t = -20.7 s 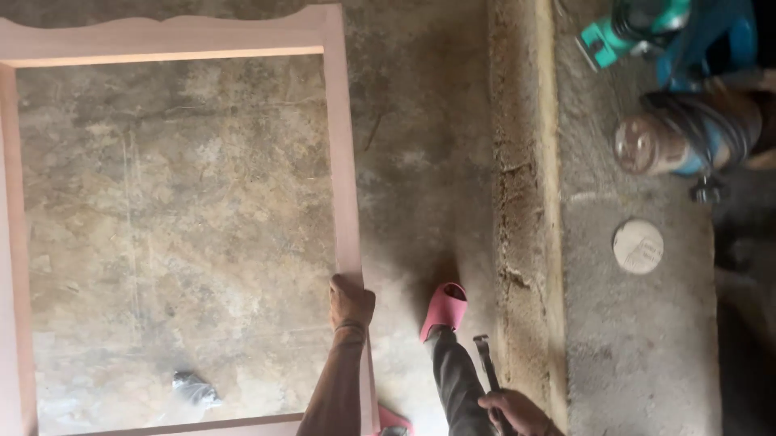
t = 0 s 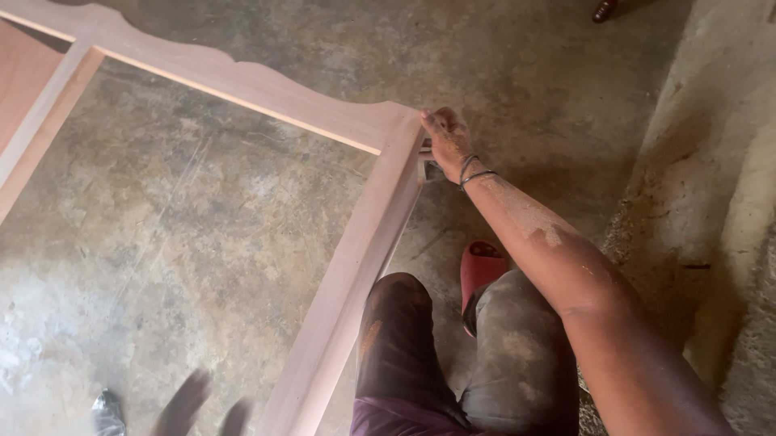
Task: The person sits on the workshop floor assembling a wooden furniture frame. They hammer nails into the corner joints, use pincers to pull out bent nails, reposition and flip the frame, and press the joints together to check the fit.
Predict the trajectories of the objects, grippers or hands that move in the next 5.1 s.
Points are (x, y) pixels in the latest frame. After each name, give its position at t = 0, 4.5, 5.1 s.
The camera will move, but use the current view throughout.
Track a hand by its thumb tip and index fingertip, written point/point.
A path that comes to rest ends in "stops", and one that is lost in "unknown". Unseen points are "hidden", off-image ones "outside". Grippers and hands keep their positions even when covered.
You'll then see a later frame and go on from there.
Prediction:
wooden furniture frame: (327, 133) (311, 115) (312, 109)
left hand: (236, 403)/(197, 379) (380, 224)/(360, 199) (386, 211)/(367, 183)
right hand: (423, 111)/(428, 124) (430, 126)/(419, 120) (428, 134)/(422, 120)

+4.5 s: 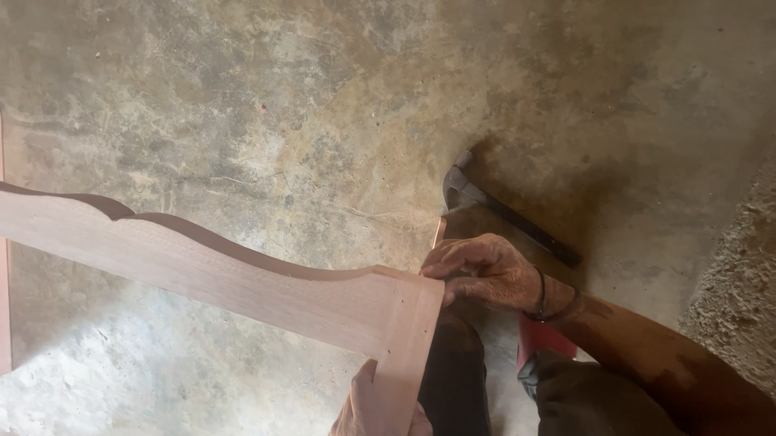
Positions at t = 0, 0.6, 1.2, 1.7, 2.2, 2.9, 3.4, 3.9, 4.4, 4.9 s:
wooden furniture frame: (261, 291) (259, 288) (259, 283) (261, 278) (228, 269) (197, 283) (204, 278) stops
black claw hammer: (503, 213) (503, 213) (503, 213) (503, 213) (503, 213) (503, 213) (503, 213) (503, 213) (500, 203) (528, 180)
small metal nail: hidden hidden hidden hidden (528, 192) (367, 280) (375, 283) (395, 323) hidden hidden
left hand: (402, 402)/(367, 363) (407, 405)/(371, 348) (406, 393)/(353, 352) (407, 377)/(407, 349) (434, 383)/(433, 360) (397, 386)/(372, 352) (390, 353)/(380, 295) (403, 336)/(391, 307) (392, 326)/(392, 316) (410, 336)/(408, 331)
right hand: (452, 293)/(432, 277) (451, 295)/(436, 276) (498, 199)/(497, 177) (537, 201)/(534, 192) (537, 208)/(541, 201) (384, 311)/(370, 308) (400, 326)/(383, 308) (437, 308)/(430, 276) (526, 236)/(535, 208) (535, 213)/(555, 199)

